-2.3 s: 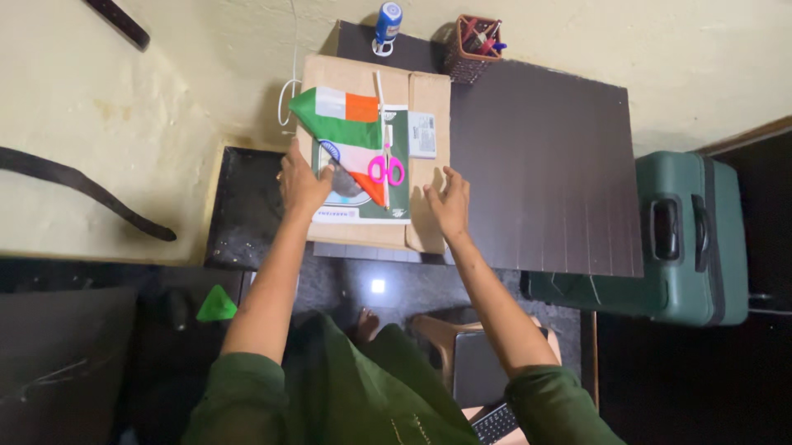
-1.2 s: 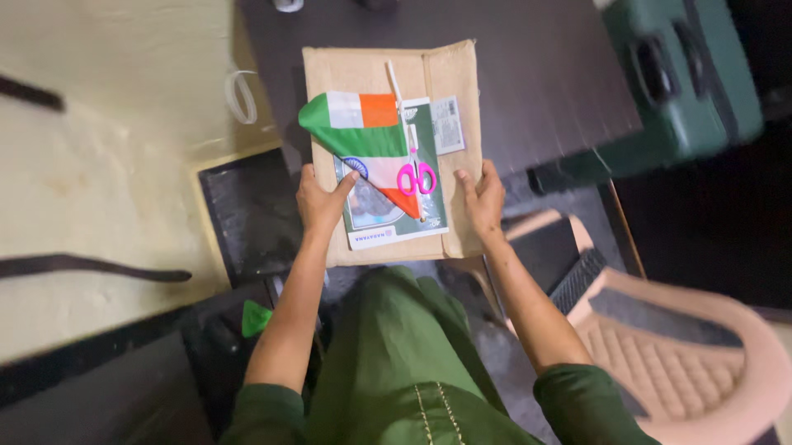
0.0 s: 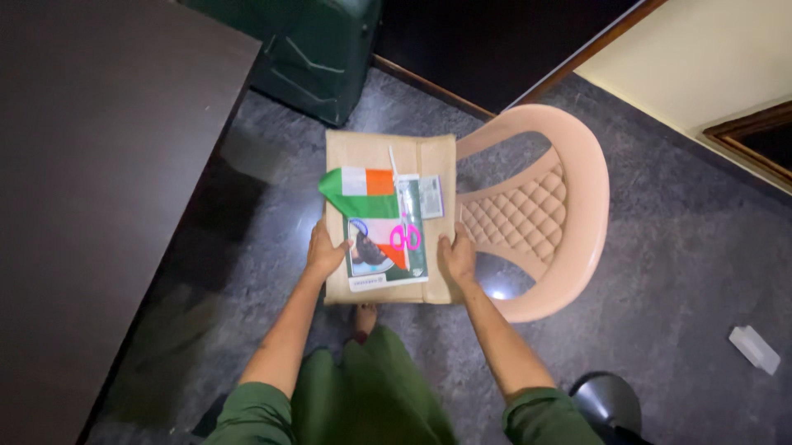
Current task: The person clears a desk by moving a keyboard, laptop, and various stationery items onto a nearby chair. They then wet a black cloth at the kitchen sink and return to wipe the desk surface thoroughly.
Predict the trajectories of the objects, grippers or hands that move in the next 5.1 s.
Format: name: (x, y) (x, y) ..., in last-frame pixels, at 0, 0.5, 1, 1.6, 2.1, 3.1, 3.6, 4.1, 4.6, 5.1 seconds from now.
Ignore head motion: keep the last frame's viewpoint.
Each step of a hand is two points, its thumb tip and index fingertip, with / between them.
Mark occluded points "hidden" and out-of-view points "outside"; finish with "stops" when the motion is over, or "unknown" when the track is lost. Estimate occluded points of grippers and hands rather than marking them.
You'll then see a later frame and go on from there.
left hand: (350, 240)/(324, 217) (350, 235)/(329, 217) (344, 236)/(333, 215) (298, 212)/(294, 203) outside outside outside outside outside outside
right hand: (443, 234)/(451, 224) (429, 231)/(436, 227) (428, 231)/(432, 222) (307, 211)/(300, 195) (5, 316)/outside outside outside outside outside outside

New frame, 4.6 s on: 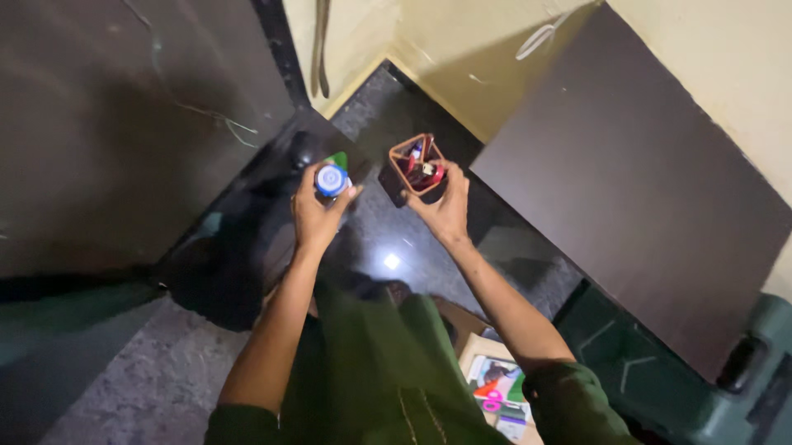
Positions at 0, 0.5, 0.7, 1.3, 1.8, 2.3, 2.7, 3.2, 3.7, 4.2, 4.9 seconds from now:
small blue and white bottle: (330, 182) (282, 164) (277, 157) (287, 150) (277, 149) stops
brown mesh pen holder with pens: (415, 168) (358, 134) (348, 127) (329, 119) stops
black cloth: (233, 262) (233, 262) (233, 262) (233, 262) (233, 262) (215, 251) (266, 257) (259, 301) outside outside outside
left hand: (355, 188)/(332, 163) (300, 174)/(278, 147) (291, 167)/(273, 142) (286, 159)/(280, 139) (281, 204)/(258, 171) (253, 206)/(259, 205) (202, 243)/(216, 234) (238, 347)/(222, 307) outside outside outside
right hand: (407, 196)/(433, 166) (356, 160)/(371, 134) (348, 154)/(361, 126) (329, 145)/(339, 115) (325, 161)/(335, 126) (298, 228)/(303, 185) (287, 230)/(283, 214) (280, 321)/(269, 294) outside outside outside

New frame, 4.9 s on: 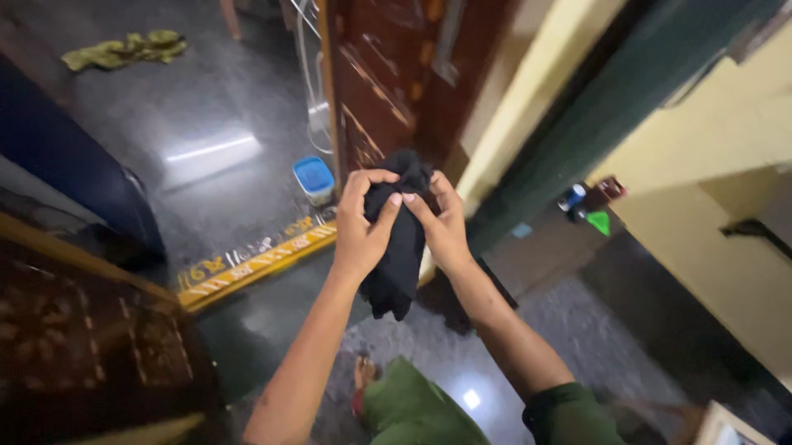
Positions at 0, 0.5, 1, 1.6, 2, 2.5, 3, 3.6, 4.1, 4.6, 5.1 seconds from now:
black cloth: (397, 235) (289, 125) (160, 22) outside outside outside outside outside outside outside outside
left hand: (394, 194)/(390, 180) (271, 75)/(265, 60) outside outside outside outside outside outside outside outside outside
right hand: (406, 195)/(409, 177) (282, 99)/(291, 79) (163, 9)/outside outside outside outside outside outside outside outside outside

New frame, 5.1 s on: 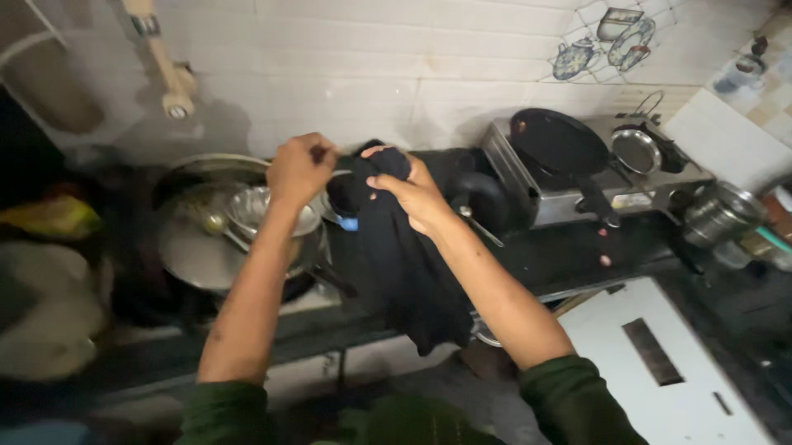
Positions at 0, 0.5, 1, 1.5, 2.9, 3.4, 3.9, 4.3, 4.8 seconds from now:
black cloth: (402, 253) (271, 227) (234, 211) (239, 223) (380, 238) (655, 285) outside outside outside
cream plastic tap handle: (177, 105) (168, 85) (167, 92) (163, 93) (156, 85) hidden hidden hidden hidden
left hand: (329, 152)/(328, 149) (200, 102)/(156, 100) (197, 103)/(174, 116) (193, 101)/(195, 124) (446, 182)/(440, 184) (685, 276)/(656, 272) outside outside outside
right hand: (369, 180)/(365, 157) (225, 141)/(224, 124) (169, 111)/(175, 111) (171, 142)/(193, 133) (394, 105)/(411, 132) (767, 253)/(767, 210) outside outside outside

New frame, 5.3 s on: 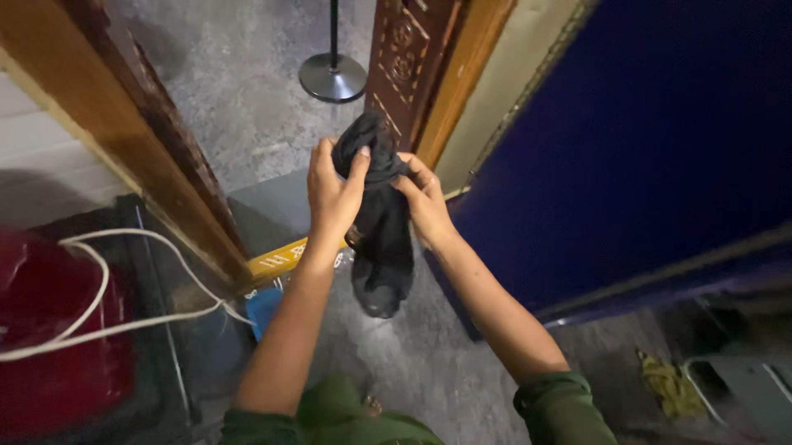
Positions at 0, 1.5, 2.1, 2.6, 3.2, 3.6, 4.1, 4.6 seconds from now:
black cloth: (377, 216) outside outside outside outside outside outside outside
left hand: (361, 152)/(345, 143) outside outside outside outside outside outside outside
right hand: (390, 182)/(383, 162) outside outside outside outside outside outside outside

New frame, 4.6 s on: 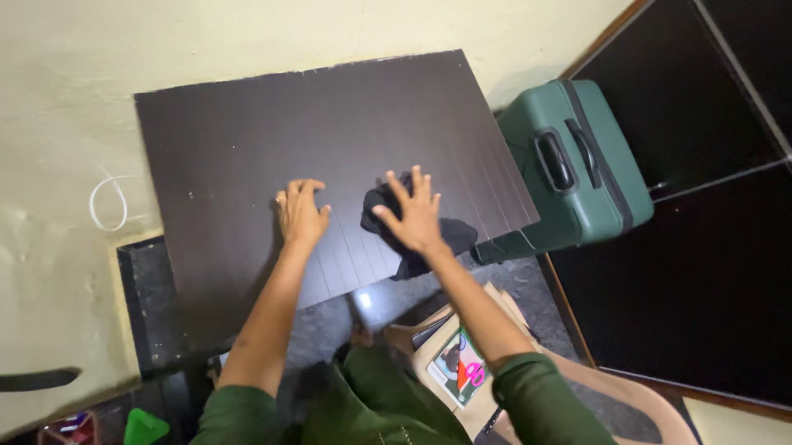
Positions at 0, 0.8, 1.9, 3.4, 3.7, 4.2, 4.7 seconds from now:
black cloth: (415, 230) (398, 230) (435, 213) (428, 141) (432, 168) (406, 194) (344, 215)
left hand: (328, 208)/(321, 185) (325, 200)/(310, 160) (330, 126)/(325, 122) (347, 82)/(344, 82) (348, 82)/(344, 82) (331, 109)/(332, 105) (257, 124)/(254, 114)
right hand: (377, 212)/(390, 176) (340, 205)/(351, 178) (427, 137)/(441, 121) (443, 56)/(455, 45) (469, 97)/(485, 89) (408, 147)/(424, 130) (342, 138)/(348, 117)

